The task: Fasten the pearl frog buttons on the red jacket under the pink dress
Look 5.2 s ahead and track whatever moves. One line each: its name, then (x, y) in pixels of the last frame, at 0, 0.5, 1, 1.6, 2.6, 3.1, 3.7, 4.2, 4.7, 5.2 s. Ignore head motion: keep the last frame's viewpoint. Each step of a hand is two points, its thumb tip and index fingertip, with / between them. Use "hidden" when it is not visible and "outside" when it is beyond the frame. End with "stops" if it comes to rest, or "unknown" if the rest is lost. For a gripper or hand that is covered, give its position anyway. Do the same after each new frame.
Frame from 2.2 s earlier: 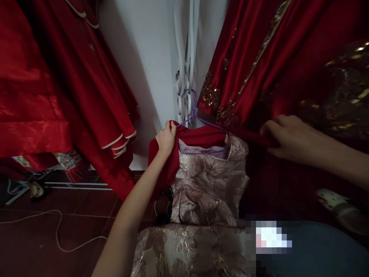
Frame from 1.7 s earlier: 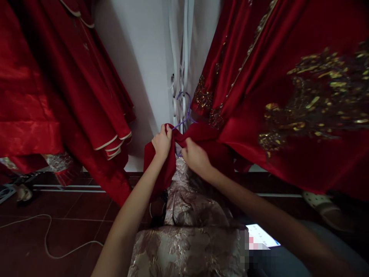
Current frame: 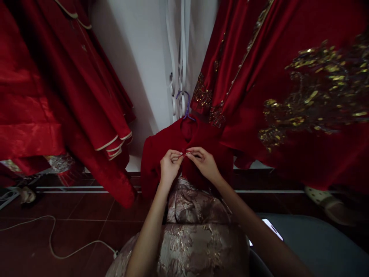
red jacket with pearl buttons: (186, 146) (186, 146) (186, 145) (187, 144) (185, 151) (187, 151) (188, 154) (187, 154) (188, 155) (186, 152)
left hand: (183, 157)/(180, 155) (189, 160)/(188, 158) (189, 158)/(189, 157) (191, 158)/(192, 158) (180, 167)/(179, 169) (180, 168)/(181, 162) (204, 177)/(202, 163) (185, 175)/(188, 172) (171, 172)/(171, 163) (170, 168)/(168, 162)
right hand: (189, 156)/(188, 152) (192, 156)/(190, 151) (192, 156)/(190, 149) (193, 156)/(190, 147) (186, 180)/(193, 164) (203, 176)/(204, 162) (213, 167)/(215, 163) (199, 180)/(196, 173) (198, 190)/(195, 181) (179, 170)/(180, 161)

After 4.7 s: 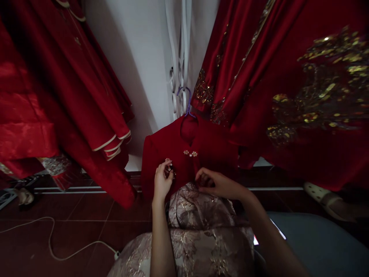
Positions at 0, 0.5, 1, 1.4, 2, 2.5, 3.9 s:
left hand: (172, 172)/(172, 162) (171, 168)/(170, 162) (171, 166)/(169, 162) (171, 167)/(170, 163) (170, 169)/(170, 164) (176, 179)/(173, 172) (182, 179)/(181, 173)
right hand: (202, 191)/(198, 181) (181, 170)/(182, 160) (175, 166)/(176, 157) (175, 165)/(175, 157) (174, 164)/(174, 158) (194, 170)/(191, 170) (200, 186)/(202, 182)

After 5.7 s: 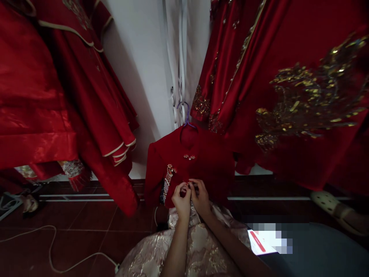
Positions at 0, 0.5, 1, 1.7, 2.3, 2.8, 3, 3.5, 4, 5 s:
left hand: (189, 189)/(187, 184) (185, 189)/(184, 185) (186, 190)/(186, 185) (189, 187)/(186, 184) (189, 187)/(187, 186) (191, 188)/(187, 187) (191, 188)/(187, 187) (190, 187)/(187, 186) (173, 173)/(176, 173) (173, 170)/(170, 168)

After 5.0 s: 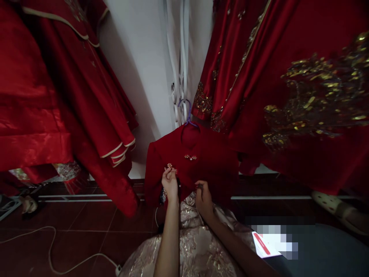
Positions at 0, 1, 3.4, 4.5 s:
red jacket with pearl buttons: (190, 163) (194, 164) (164, 188) (161, 194)
pink brocade dress: (195, 241) (195, 241) (204, 222) (202, 222)
left hand: (174, 171)/(171, 168) (193, 158)/(193, 156) (165, 188)/(167, 186) (161, 167)/(158, 174)
right hand: (200, 190)/(196, 185) (199, 190)/(195, 186) (231, 138)/(228, 138) (247, 152)/(244, 151)

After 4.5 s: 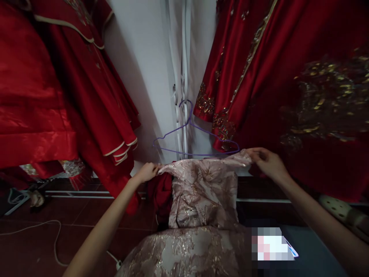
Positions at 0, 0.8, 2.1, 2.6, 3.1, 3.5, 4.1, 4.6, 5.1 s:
red jacket with pearl buttons: (162, 194) (162, 194) (162, 194) (162, 194) (162, 194) (162, 194) (162, 190) (155, 165) (166, 164)
left hand: (162, 166)/(159, 173) (197, 170)/(198, 169) (156, 156)/(157, 159) (154, 157)/(156, 159) (159, 147)/(161, 145) (157, 157)/(160, 154) (159, 177)/(157, 173) (159, 132)/(159, 137) (173, 125)/(171, 127)
right hand: (249, 153)/(247, 152) (257, 149)/(256, 147) unknown

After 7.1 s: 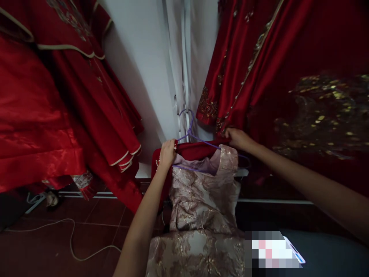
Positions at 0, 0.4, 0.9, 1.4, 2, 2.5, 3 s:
red jacket with pearl buttons: (190, 152) (200, 152) (202, 162) (195, 166) (193, 171) (194, 168) (194, 168)
left hand: (173, 146)/(176, 141) (177, 148)/(177, 142) (169, 154)/(171, 147) (195, 174)/(195, 168) (192, 175)/(191, 172) (194, 179)/(196, 176) (197, 177)/(196, 175)
right hand: (230, 143)/(226, 139) (267, 145)/(269, 141) (217, 167)/(227, 164) (197, 170)/(196, 169) (200, 174)/(197, 167) stops

